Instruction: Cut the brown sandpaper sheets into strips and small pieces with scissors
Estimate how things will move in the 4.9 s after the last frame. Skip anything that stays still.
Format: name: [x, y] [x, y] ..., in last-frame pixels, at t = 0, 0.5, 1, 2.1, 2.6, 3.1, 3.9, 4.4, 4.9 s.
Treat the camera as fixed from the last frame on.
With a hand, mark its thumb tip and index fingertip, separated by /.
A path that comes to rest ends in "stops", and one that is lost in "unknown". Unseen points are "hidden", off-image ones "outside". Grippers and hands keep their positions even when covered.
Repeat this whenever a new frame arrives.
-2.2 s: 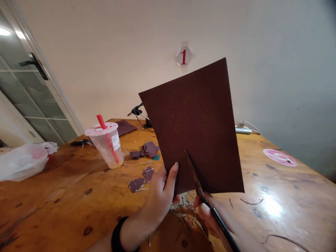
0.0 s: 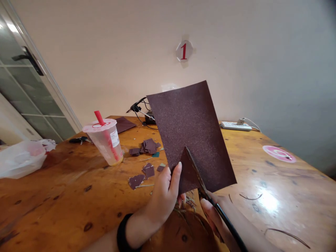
large brown sandpaper sheet: [191, 136] [190, 137] [195, 139] [193, 144] [195, 144] [181, 139] [185, 137] [218, 149] [214, 139]
black-handled scissors: [204, 190] [204, 191] [208, 190] [208, 192] [222, 182] [237, 172] [208, 184] [209, 189] hidden
left hand: [182, 165]/[174, 182] [183, 163]/[176, 179] [186, 169]/[181, 187] [191, 171]/[182, 189] [186, 162]/[179, 177] [168, 148]/[163, 159] [171, 149]/[168, 160] [193, 168]/[190, 179] [190, 168]/[188, 193]
right hand: [194, 200]/[197, 217] [196, 198]/[196, 214] [198, 200]/[191, 200] [198, 198]/[197, 210] unknown

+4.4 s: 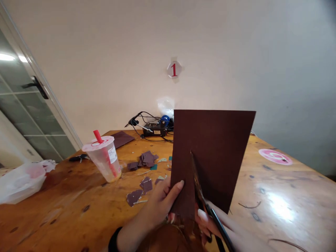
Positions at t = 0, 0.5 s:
large brown sandpaper sheet: [207, 160] [202, 150]
left hand: [185, 181]/[185, 192] [182, 180]/[182, 207]

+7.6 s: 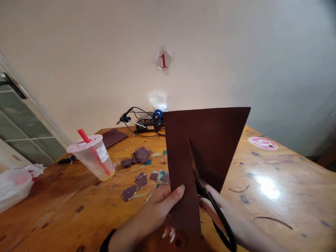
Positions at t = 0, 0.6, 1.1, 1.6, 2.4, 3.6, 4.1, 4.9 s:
large brown sandpaper sheet: [201, 157] [197, 155] [194, 158] [192, 159] [197, 159] [204, 164] [205, 165] [201, 164]
left hand: [185, 187]/[188, 214] [189, 196]/[198, 226] [190, 192]/[191, 223] [190, 192]/[193, 222] [189, 191]/[193, 226] [189, 192]/[182, 224] [192, 194]/[183, 230] [193, 194]/[189, 221]
right hand: [192, 193]/[182, 184] [192, 200]/[185, 190] [190, 197]/[184, 188] [188, 195]/[182, 195] [192, 196]/[183, 188] [189, 182]/[184, 184] unknown

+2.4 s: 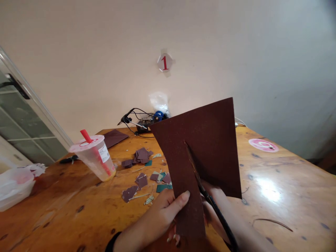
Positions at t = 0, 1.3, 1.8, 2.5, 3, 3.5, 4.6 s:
large brown sandpaper sheet: [197, 160] [204, 165] [205, 166] [201, 165] [199, 165] [200, 166] hidden
left hand: [189, 191]/[193, 226] [190, 192]/[182, 224] [192, 194]/[183, 230] [193, 194]/[189, 222] [191, 192]/[183, 230] [192, 194]/[187, 230] unknown
right hand: [192, 197]/[183, 189] [190, 183]/[184, 185] unknown

